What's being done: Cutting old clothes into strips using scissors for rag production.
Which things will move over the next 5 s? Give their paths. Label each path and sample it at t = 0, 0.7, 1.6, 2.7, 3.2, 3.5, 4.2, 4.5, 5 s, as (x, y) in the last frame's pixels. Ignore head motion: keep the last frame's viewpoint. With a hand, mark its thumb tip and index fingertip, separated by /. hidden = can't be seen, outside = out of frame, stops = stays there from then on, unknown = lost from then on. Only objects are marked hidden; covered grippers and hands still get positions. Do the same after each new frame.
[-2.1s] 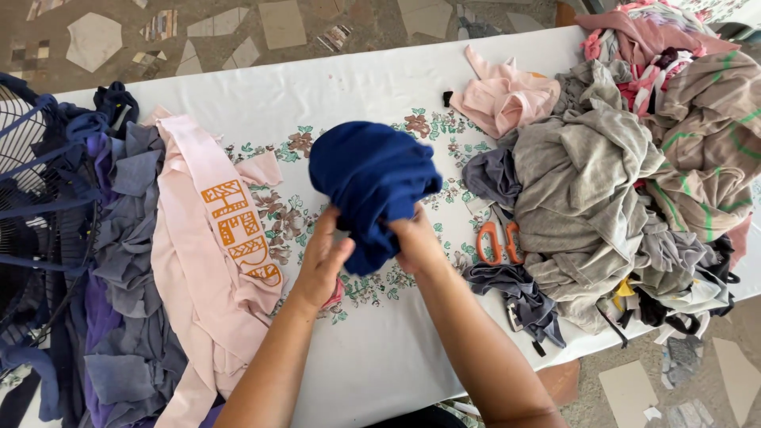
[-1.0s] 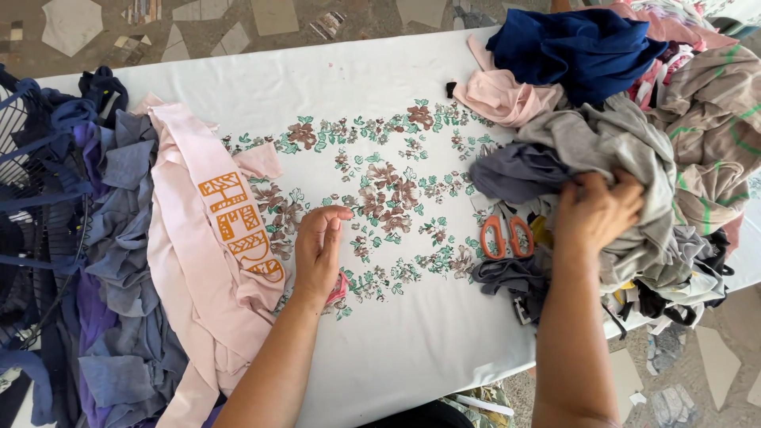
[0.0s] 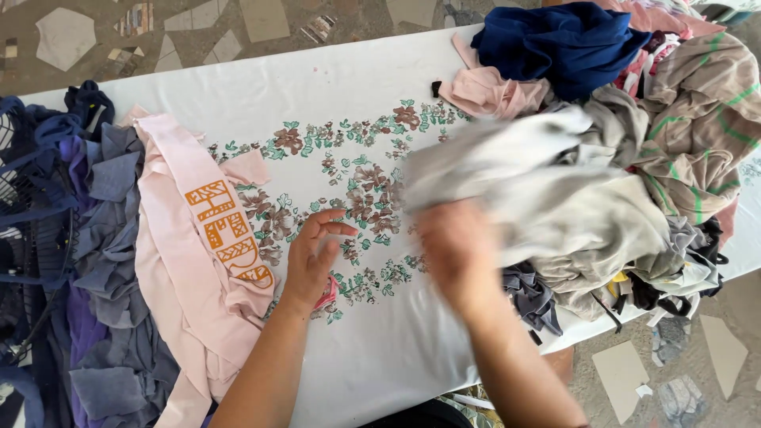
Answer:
heather gray T-shirt: (523, 184) (354, 235) (342, 261) (334, 264) (347, 310) (372, 310) (386, 269) (372, 272) (414, 261)
orange-handled scissors: hidden hidden (481, 244) (532, 227) (532, 227) (532, 227) (532, 227) (532, 227) (528, 217)
left hand: (335, 242)/(342, 217) (232, 228)/(265, 191) (308, 239)/(297, 250) (344, 265)/(318, 293) (342, 297)/(351, 268) (380, 291)/(376, 279) (154, 147)/(161, 137) (312, 190)/(300, 170) (283, 191)/(281, 174)
right hand: (431, 232)/(429, 228) (463, 255)/(468, 248) (475, 267)/(502, 250) (366, 339)/(390, 319) (500, 293)/(517, 287) (448, 284)/(460, 235) (476, 227)/(482, 220) (430, 240)/(451, 201) (547, 218)/(536, 211)

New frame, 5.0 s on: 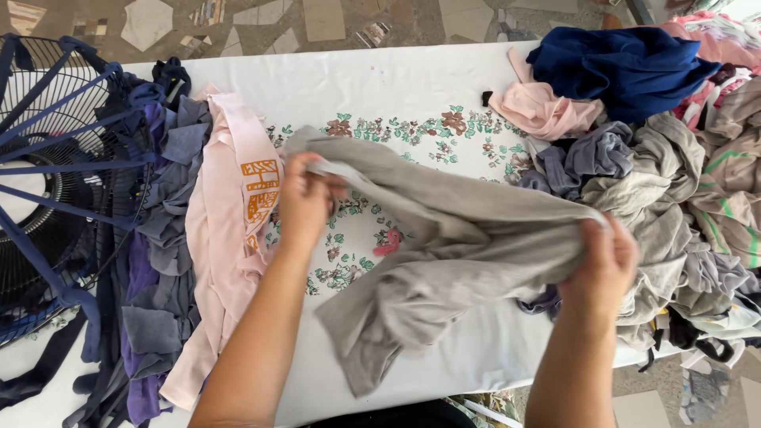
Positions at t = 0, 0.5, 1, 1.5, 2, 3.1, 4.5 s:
heather gray T-shirt: (440, 250) (435, 251) (429, 247) (456, 250) (418, 271) (474, 223) (404, 126)
orange-handled scissors: (557, 213) (556, 213) (556, 214) (341, 220) (244, 212) stops
left hand: (324, 173)/(324, 158) (321, 139)/(309, 110) (396, 223)/(378, 217) (473, 267)/(470, 238) (392, 214)/(399, 213) (386, 181)/(370, 186) (393, 159)/(393, 107)
right hand: (578, 223)/(567, 215) (552, 204)/(577, 203) (553, 224)/(586, 216) (353, 242)/(362, 220) (423, 272)/(419, 226) (529, 216)/(553, 208) (425, 295)/(443, 240)

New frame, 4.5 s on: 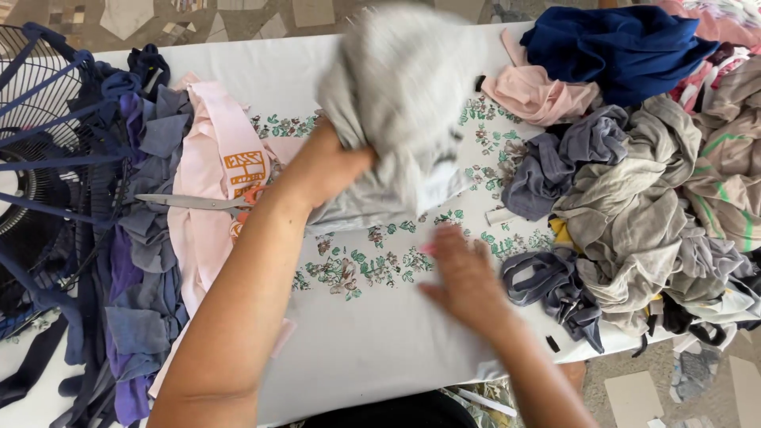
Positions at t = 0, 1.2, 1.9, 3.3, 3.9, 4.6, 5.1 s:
heather gray T-shirt: (398, 113) (528, 243) (470, 175) (446, 201) (454, 198) (465, 173) (447, 168)
left hand: (387, 148)/(387, 92) (307, 183)/(314, 167) (353, 201)/(327, 160) (304, 122)/(283, 104) (399, 159)/(376, 123) (397, 170)/(374, 128) (397, 167)/(377, 129)

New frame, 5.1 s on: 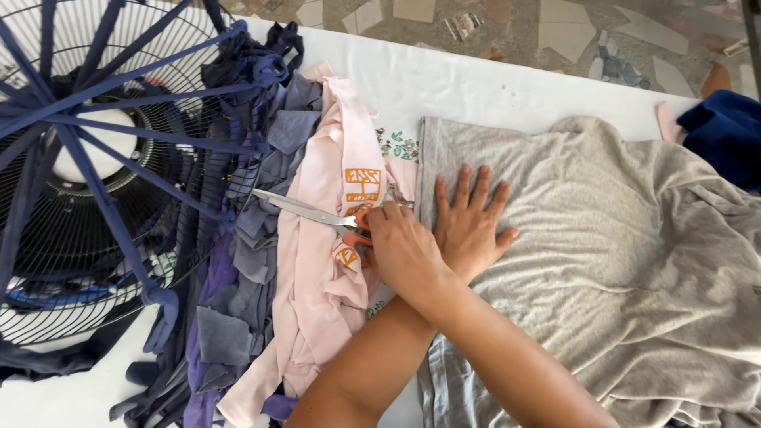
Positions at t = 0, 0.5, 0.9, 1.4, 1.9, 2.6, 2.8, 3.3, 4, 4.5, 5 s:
heather gray T-shirt: (583, 262) (597, 279) (597, 279) (600, 298) (590, 291) (578, 272) (581, 272) (584, 275) stops
orange-handled scissors: (347, 222) (492, 250) (620, 285) (618, 286) (611, 297) (613, 289) stops
left hand: (514, 234)/(503, 185) (515, 236)/(506, 186) (502, 208)/(488, 189) (446, 269)/(419, 278) (438, 274)/(421, 263) (430, 253)/(413, 255) (435, 262)/(414, 265) (441, 258)/(425, 254) (447, 287)/(444, 278) (439, 288)/(436, 281) (435, 273)/(437, 257)
right hand: (367, 245)/(374, 223) (501, 275)/(514, 260) (604, 300)/(620, 294) (601, 302)/(617, 299) (601, 327)/(630, 318) (451, 425)/(462, 427) outside outside outside outside outside

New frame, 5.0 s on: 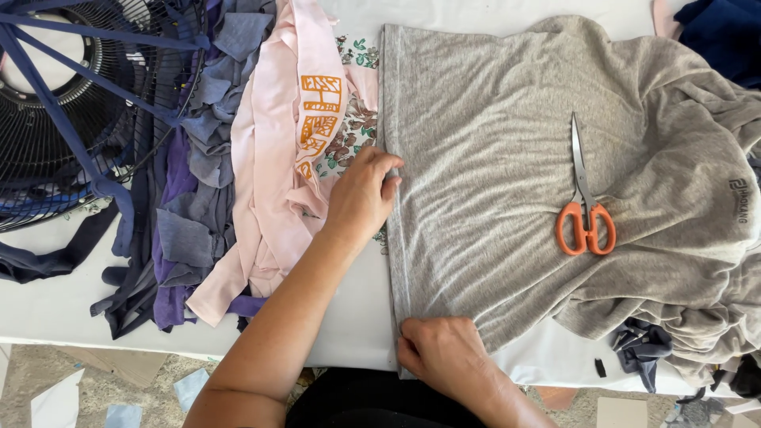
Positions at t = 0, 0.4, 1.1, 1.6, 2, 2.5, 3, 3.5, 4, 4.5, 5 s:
heather gray T-shirt: (547, 181) (548, 184) (540, 185) (539, 175) (544, 175) (547, 178) (558, 172) stops
left hand: (396, 181)/(398, 166) (391, 162)/(397, 151) (394, 180)/(400, 148) (384, 110)/(401, 90) (394, 117)/(408, 96) (399, 109)/(414, 94) (421, 72)/(407, 52) (433, 21)/(412, 2) outside (416, 13)/outside (479, 116)/(451, 73)
right hand: (403, 340)/(421, 348) (404, 342)/(422, 350) (523, 282)/(532, 275) (525, 282)/(540, 271) (404, 311)/(407, 302) (411, 307)/(415, 292) (409, 226)/(427, 170) (399, 242)/(413, 176) (398, 242)/(413, 177) (400, 246)/(405, 186) (437, 265)/(443, 211)

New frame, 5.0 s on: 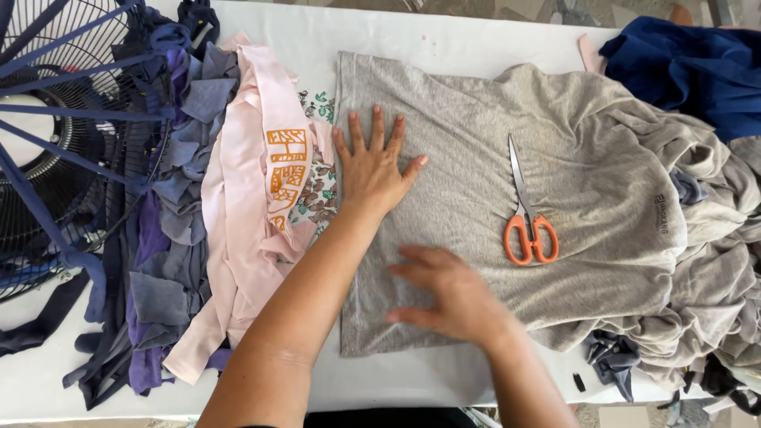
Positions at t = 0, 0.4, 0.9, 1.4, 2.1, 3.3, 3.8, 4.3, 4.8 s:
orange-handled scissors: (524, 212) (535, 210) (533, 205) (576, 166) (505, 206) (495, 210) (495, 211) (499, 210) (549, 238)
left hand: (425, 155)/(397, 115) (426, 246)/(403, 199) (366, 238)/(368, 199) (382, 236)/(352, 187) (385, 243)/(387, 201) (391, 329)/(372, 300) (378, 344)/(366, 336) (381, 323)/(369, 262) (422, 329)/(395, 243)
right hand: (395, 306)/(397, 251) (532, 233)/(554, 227) (513, 213)/(529, 202) (563, 194)/(588, 185) (487, 229)/(505, 220) (485, 233)/(498, 226) (482, 234)/(497, 226) (487, 233)/(499, 227) (538, 262)/(556, 251)

